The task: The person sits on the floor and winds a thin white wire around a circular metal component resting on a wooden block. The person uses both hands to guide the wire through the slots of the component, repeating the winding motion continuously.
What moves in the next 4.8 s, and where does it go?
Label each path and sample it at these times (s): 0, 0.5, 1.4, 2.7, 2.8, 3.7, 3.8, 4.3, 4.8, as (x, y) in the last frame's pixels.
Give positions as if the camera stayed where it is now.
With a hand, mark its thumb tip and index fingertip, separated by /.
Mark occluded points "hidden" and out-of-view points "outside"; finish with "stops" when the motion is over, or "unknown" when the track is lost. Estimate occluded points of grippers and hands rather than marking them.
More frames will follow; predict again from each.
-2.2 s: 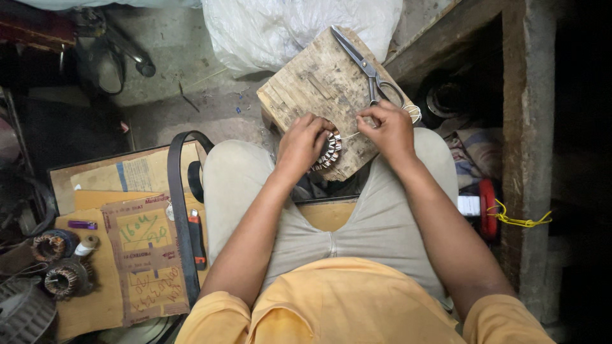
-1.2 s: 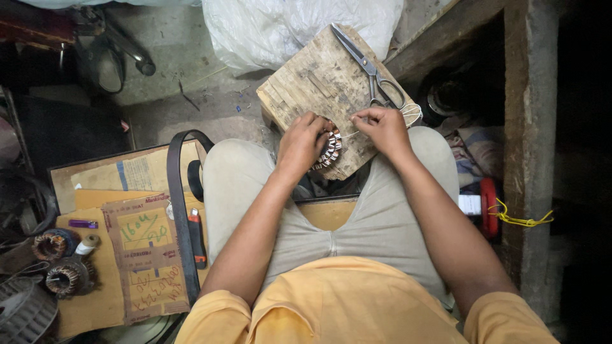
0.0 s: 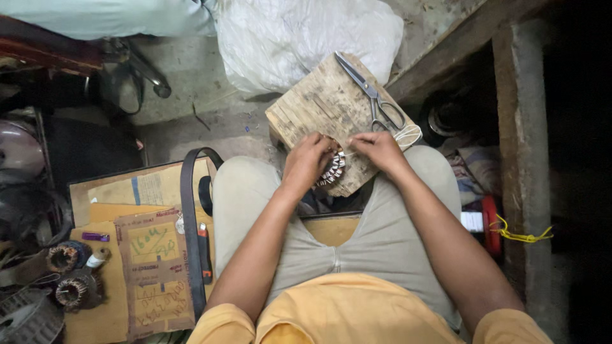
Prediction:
thin white wire: (349, 146) (341, 147) (271, 170) (241, 144) (233, 147) (268, 162) (267, 163) (265, 163) (276, 162)
left hand: (330, 155)/(332, 147) (327, 152)/(331, 145) (94, 174)/(49, 208) (143, 142)/(142, 140) (116, 148)/(115, 148) (330, 157)/(330, 146) (330, 156)/(330, 147) (314, 139)/(310, 138) (328, 146)/(326, 145)

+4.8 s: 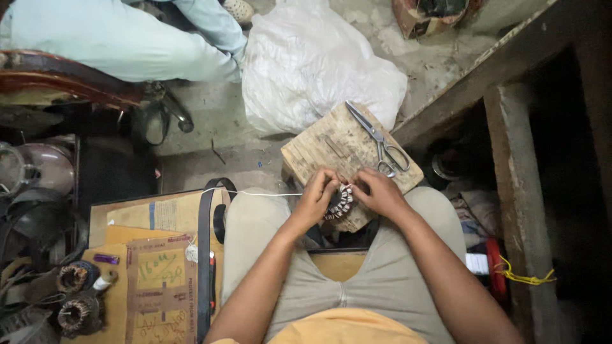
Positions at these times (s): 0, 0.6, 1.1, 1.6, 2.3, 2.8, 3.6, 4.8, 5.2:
thin white wire: (287, 195) (286, 191) (285, 194) (349, 178) (388, 176) (397, 176) stops
left hand: (335, 181)/(334, 181) (336, 182)/(337, 183) (335, 181)/(337, 182) (342, 186)/(340, 181) (342, 183)/(338, 178) (342, 195)/(341, 185) (347, 189)/(344, 185) (344, 185)/(344, 179) (340, 187)/(339, 177)
right hand: (353, 190)/(357, 184) (350, 192)/(348, 183) (346, 193)/(347, 188) (371, 176)/(366, 174) (450, 154)/(451, 156) (340, 187)/(348, 186) (355, 181)/(354, 179) (346, 183)/(343, 172) (356, 182)/(355, 177)

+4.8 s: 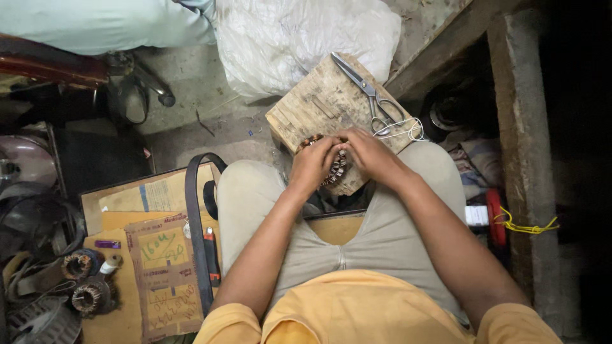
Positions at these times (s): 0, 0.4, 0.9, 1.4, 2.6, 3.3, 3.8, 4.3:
thin white wire: (397, 130) (400, 129) (356, 147) (353, 149) (350, 148) (352, 149) (283, 181) (278, 189)
left hand: (340, 147)/(339, 141) (336, 149)/(333, 139) (338, 155)/(338, 150) (344, 162)/(338, 139) (332, 157)/(341, 148) (289, 148)/(287, 142) (85, 233)/(54, 228) (325, 161)/(326, 151)
right hand: (342, 145)/(338, 133) (352, 142)/(351, 138) (362, 140)/(363, 135) (363, 136)/(367, 132) (351, 143)/(352, 138) (354, 144)/(357, 138) (368, 143)/(354, 131) (364, 127)/(361, 118)

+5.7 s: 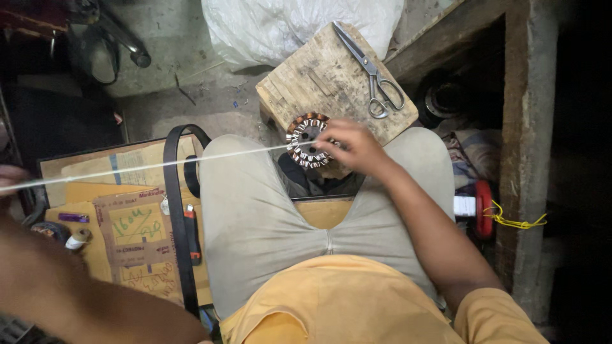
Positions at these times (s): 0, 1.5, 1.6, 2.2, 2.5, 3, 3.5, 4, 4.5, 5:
thin white wire: (172, 163) (371, 104) (391, 102) (341, 121) (374, 105) (390, 108) (390, 108) (390, 109) (391, 109) (356, 122)
left hand: outside (316, 120)/(315, 114) (312, 118)/(313, 115) (323, 121)/(315, 114) (314, 119)/(316, 111) (325, 119)/(318, 108) (332, 137)/(320, 99) (329, 134)/(322, 107) (328, 133)/(324, 112) (342, 159)/(324, 98)
right hand: (320, 146)/(317, 140) (430, 78)/(426, 82) (473, 74)/(466, 86) (348, 116)/(356, 114) (417, 79)/(423, 87) (338, 120)/(335, 115) (340, 132)/(336, 124) (338, 136)/(337, 127) (338, 132)/(337, 128) (357, 113)/(355, 103)

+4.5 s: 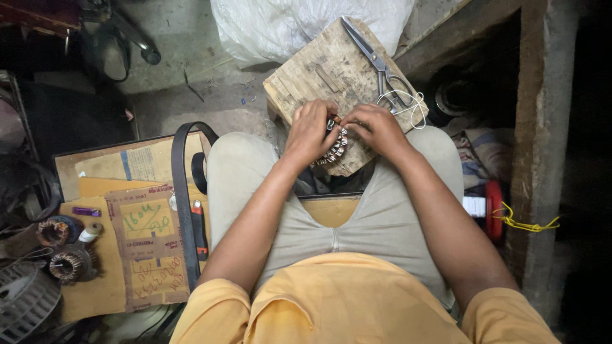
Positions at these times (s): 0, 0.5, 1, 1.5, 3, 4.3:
thin white wire: (401, 105) (365, 118) (364, 121) (365, 117) (362, 123) (362, 125)
left hand: (337, 129)/(333, 107) (351, 155)/(333, 93) (337, 157)/(334, 105) (341, 153)/(339, 104) (335, 135)/(339, 126) (336, 135)/(339, 124)
right hand: (347, 128)/(346, 124) (366, 109)/(365, 99) (371, 104)/(372, 98) (377, 101)/(380, 93) (368, 113)/(369, 108) (365, 121)/(366, 120)

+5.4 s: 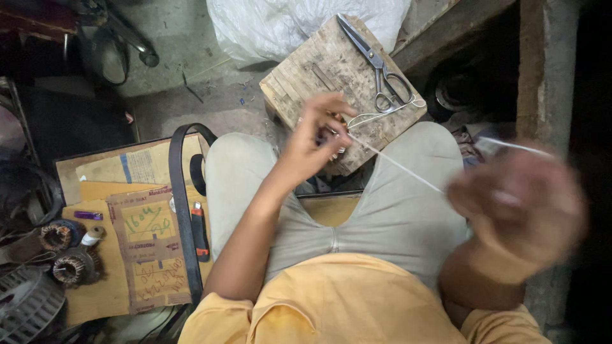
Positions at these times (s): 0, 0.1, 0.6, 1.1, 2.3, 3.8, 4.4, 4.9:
thin white wire: (394, 163) (421, 181) (355, 136) (352, 119) (408, 123) (359, 132) stops
left hand: (349, 135)/(339, 101) (357, 160)/(359, 118) (280, 140)/(292, 152) (273, 95)/(283, 84) (386, 165)/(393, 138) (339, 112)/(335, 111) (336, 119)/(336, 115) (332, 127)/(338, 116)
right hand: (573, 180)/(516, 193) outside/(600, 188) (422, 106)/(395, 117) (423, 125)/(412, 147) (432, 83)/(413, 84) (360, 115)/(358, 109) (370, 109)/(372, 103) (363, 112)/(367, 107)

